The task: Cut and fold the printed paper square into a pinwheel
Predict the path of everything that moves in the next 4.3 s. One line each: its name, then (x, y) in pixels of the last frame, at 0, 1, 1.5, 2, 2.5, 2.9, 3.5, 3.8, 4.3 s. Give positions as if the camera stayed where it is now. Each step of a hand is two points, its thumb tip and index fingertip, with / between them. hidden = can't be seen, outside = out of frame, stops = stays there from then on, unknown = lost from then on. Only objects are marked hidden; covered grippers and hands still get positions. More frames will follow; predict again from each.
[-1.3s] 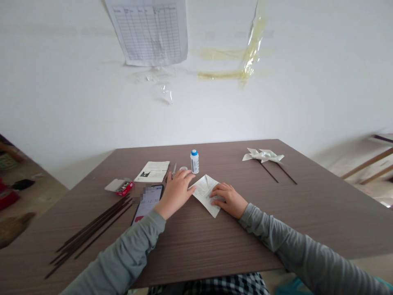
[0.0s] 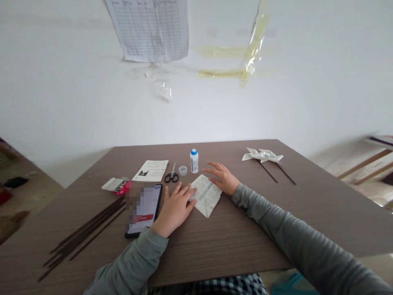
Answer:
white glue bottle with blue top: (194, 161) (200, 159) (213, 171) (215, 173) (217, 173) (221, 175) (222, 174) (215, 178) (211, 180)
left hand: (192, 200)/(197, 190) (188, 199)/(194, 190) (188, 200)/(194, 190) (194, 200)/(197, 190) (197, 204)/(200, 192) (201, 205)/(201, 193) (205, 208)/(204, 193) stops
right hand: (209, 178)/(199, 171) (207, 168)/(193, 163) (220, 179)/(206, 176) (220, 180)/(206, 176) (223, 177)/(208, 176) (224, 175)/(213, 168) (209, 182)/(211, 181) (206, 185)/(210, 185) (206, 188)/(212, 188)

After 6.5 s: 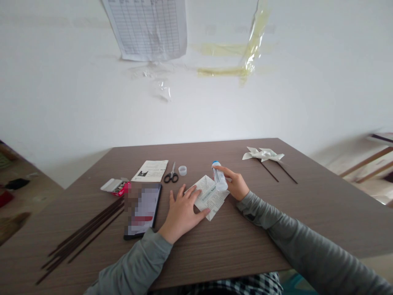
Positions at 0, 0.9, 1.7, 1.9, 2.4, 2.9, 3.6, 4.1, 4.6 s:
white glue bottle with blue top: (222, 172) (220, 170) (220, 170) (221, 171) (211, 163) (191, 158) stops
printed paper square with diagonal cuts: (209, 196) (208, 197) (207, 197) (207, 197) (204, 198) (197, 197) (196, 197) (197, 196) (200, 195)
left hand: (206, 210)/(202, 192) (205, 210)/(202, 192) (204, 211)/(201, 193) (204, 211)/(201, 193) (200, 212)/(199, 194) (192, 211)/(190, 193) (192, 210)/(191, 193) (194, 209)/(191, 193) (198, 206)/(196, 192)

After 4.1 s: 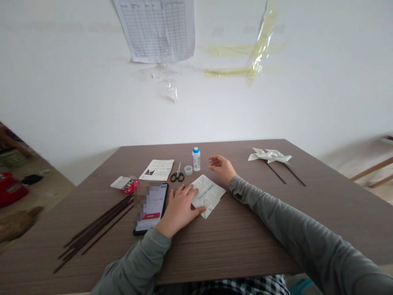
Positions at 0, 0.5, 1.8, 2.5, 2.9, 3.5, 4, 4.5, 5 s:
left hand: (202, 208)/(199, 191) (206, 204)/(204, 191) (201, 200)/(203, 192) (202, 201)/(204, 187) (203, 202)/(207, 191) stops
right hand: (206, 168)/(207, 161) (214, 202)/(213, 200) (215, 194)/(211, 199) (215, 191)/(212, 194) stops

